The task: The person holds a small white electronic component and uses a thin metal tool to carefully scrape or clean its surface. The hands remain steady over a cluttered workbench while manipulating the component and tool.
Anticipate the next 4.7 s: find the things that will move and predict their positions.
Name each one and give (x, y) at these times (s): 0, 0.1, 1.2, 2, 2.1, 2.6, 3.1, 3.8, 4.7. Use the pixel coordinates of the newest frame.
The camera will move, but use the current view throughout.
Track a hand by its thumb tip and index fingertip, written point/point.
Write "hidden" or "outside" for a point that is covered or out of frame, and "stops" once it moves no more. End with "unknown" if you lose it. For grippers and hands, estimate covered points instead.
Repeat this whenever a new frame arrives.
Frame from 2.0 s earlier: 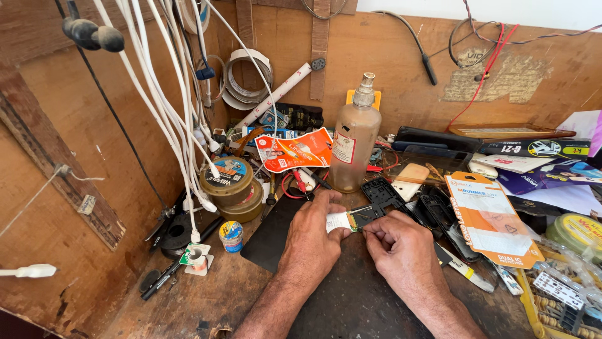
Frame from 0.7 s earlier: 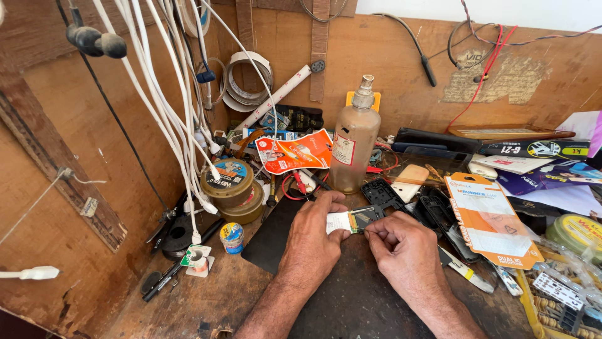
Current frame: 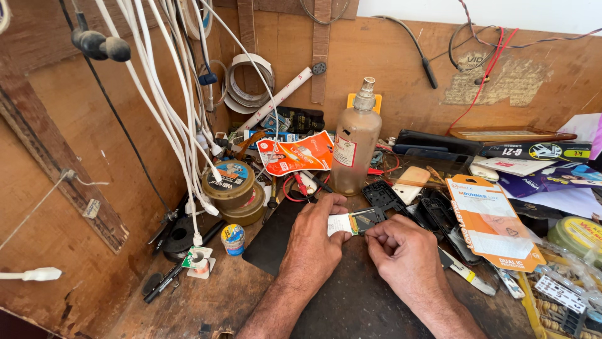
thin metal scraping tool: (363, 234) (363, 234) (363, 233) (364, 232) (365, 232) (378, 239) (360, 226) (354, 228) (376, 231)
right hand: (370, 240)/(371, 235) (369, 240)/(371, 234) (369, 239)/(371, 234) (371, 237)/(374, 234) (371, 237)/(374, 234) (382, 243)/(388, 243) (368, 233)/(368, 227) (362, 238)/(362, 226) (379, 235)/(384, 230)

